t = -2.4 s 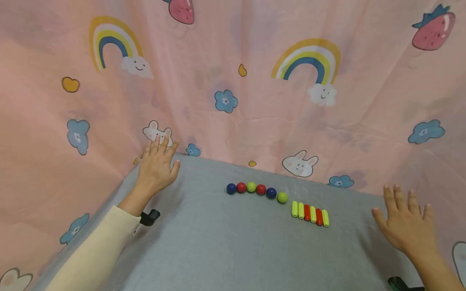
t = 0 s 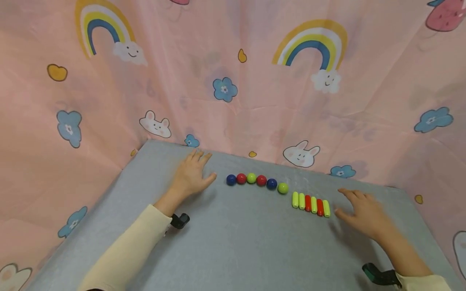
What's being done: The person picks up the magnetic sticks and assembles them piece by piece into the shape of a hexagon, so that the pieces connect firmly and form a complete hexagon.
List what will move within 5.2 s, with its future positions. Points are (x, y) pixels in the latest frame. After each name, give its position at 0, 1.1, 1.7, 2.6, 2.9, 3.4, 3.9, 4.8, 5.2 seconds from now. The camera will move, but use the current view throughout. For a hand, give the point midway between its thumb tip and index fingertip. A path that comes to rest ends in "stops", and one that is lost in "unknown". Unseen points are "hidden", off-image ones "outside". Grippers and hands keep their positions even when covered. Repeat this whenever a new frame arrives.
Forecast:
blue magnetic ball: (231, 179) (231, 178) (230, 186) (232, 202) (234, 206) (237, 210) stops
yellow-green magnetic stick: (326, 209) (327, 209) (330, 212) (301, 215) (288, 213) (267, 211) (254, 212) (250, 209) (250, 209)
left hand: (220, 163) (240, 178) (239, 186) (240, 202) (242, 206) (246, 210) (247, 210) (253, 209) (254, 210)
right hand: (341, 200) (330, 211) (333, 213) (301, 213) (288, 211) (270, 211) (258, 212) (260, 209) (263, 209)

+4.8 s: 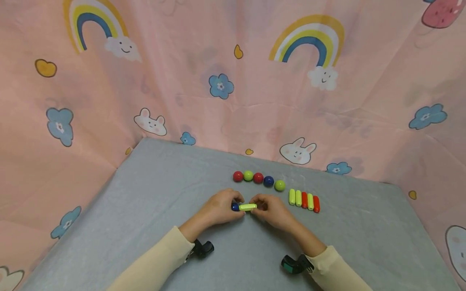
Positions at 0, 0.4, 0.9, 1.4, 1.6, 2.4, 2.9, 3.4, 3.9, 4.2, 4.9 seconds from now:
yellow-green magnetic stick: (248, 207) (247, 207) (242, 207) (242, 207) (242, 207) (243, 207) (242, 208) (244, 208) (239, 208) stops
green magnetic ball: (280, 186) (280, 186) (279, 186) (279, 185) (279, 186) (259, 205) (256, 206) (256, 207) (249, 204) stops
right hand: (257, 207) (260, 206) (281, 187) (285, 184) (285, 186) (263, 205) (260, 206) (277, 202) (296, 194) (296, 194) (289, 196)

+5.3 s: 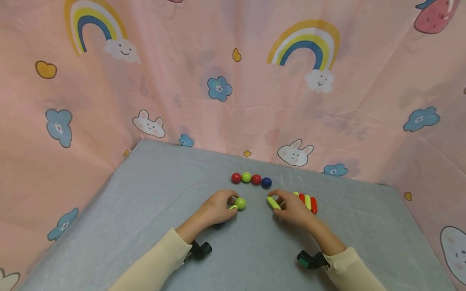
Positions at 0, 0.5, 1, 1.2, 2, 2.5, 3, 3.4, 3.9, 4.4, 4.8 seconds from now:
yellow-green magnetic stick: (233, 208) (229, 217) (228, 216) (227, 214) (225, 215) (220, 216) (219, 214) stops
green magnetic ball: (240, 203) (238, 203) (238, 202) (237, 201) (234, 199) (227, 198) stops
yellow-green magnetic stick: (274, 204) (260, 206) (251, 207) (250, 207) (247, 201) (241, 200) stops
blue magnetic ball: (267, 183) (267, 183) (267, 183) (267, 183) (267, 183) (265, 183) (266, 183) (265, 188) (254, 200) stops
right hand: (276, 202) (264, 205) (258, 208) (257, 208) (258, 202) (272, 188) (271, 181) (270, 187) (259, 199) (258, 200) (278, 199)

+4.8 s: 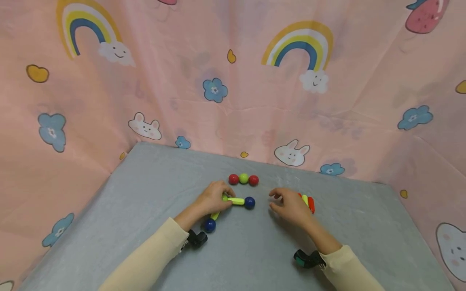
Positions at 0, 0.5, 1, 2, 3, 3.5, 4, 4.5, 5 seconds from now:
blue magnetic ball: (210, 226) (212, 228) (217, 233) (218, 236) (220, 238) (222, 241) (219, 242) stops
yellow-green magnetic stick: (215, 215) (216, 216) (218, 218) (219, 221) (220, 223) (218, 225) (214, 226) stops
green magnetic ball: (224, 198) (224, 198) (222, 200) hidden hidden hidden (211, 216) (210, 217) (207, 218)
yellow-green magnetic stick: (237, 201) (235, 200) (233, 200) (233, 201) (232, 201) (229, 200) (226, 198) hidden hidden
blue magnetic ball: (250, 203) (248, 199) (246, 197) (245, 198) (243, 197) (236, 197) (230, 195) (228, 195) (225, 194)
yellow-green magnetic stick: (293, 199) (293, 199) (292, 198) (275, 202) (256, 201) (249, 199) (244, 197) (242, 197) (239, 196)
right hand: (275, 200) (297, 198) (297, 198) (281, 203) (266, 203) (260, 199) (256, 197) (259, 190) (259, 180)

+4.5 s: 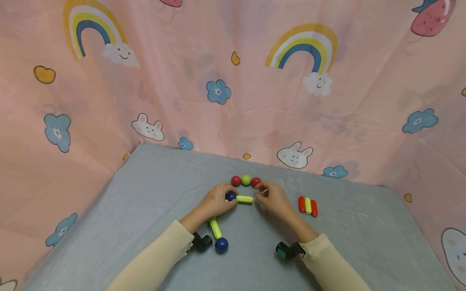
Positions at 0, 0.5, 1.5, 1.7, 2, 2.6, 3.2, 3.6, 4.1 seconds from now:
blue magnetic ball: (231, 196) (228, 196) (227, 196) (228, 196) (229, 196) (228, 197) (222, 196) stops
yellow-green magnetic stick: (245, 199) (242, 198) (242, 199) (242, 199) (242, 199) (241, 199) (234, 196) stops
red magnetic ball: (256, 182) (256, 183) (255, 198) (255, 199) (256, 200) (254, 200) (248, 195) stops
left hand: (244, 197) (242, 197) (241, 198) (241, 198) (242, 198) (241, 199) (236, 198) stops
right hand: (262, 192) (262, 182) (260, 197) (259, 198) (262, 200) (294, 199) (305, 202) (306, 203) (300, 204)

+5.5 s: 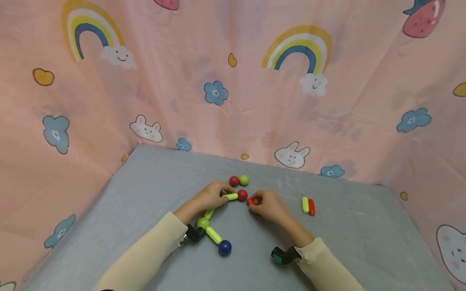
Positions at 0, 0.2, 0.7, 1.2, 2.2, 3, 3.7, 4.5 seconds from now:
blue magnetic ball: (225, 247) (225, 247) (231, 249) (241, 252) (245, 252) stops
yellow-green magnetic stick: (213, 235) (213, 235) (218, 238) (225, 245) (229, 248) stops
green magnetic ball: (203, 223) (203, 223) (205, 229) (209, 240) (212, 244) (213, 249) stops
yellow-green magnetic stick: (209, 213) (209, 214) (209, 218) (210, 225) (211, 227) (209, 231) stops
yellow-green magnetic stick: (230, 196) (230, 197) (228, 196) (222, 200) (217, 208) hidden hidden hidden
red magnetic ball: (242, 195) (242, 195) (239, 193) (232, 194) (230, 192) (222, 193) stops
red magnetic stick: (252, 202) (250, 201) (248, 199) (242, 198) (241, 196) (235, 195) stops
green magnetic ball: (244, 180) (244, 180) (244, 180) (244, 180) (244, 180) (244, 180) (247, 196) (248, 200)
right hand: (256, 204) (255, 203) (253, 200) (252, 200) (249, 196) (250, 177) (252, 195) (262, 198)

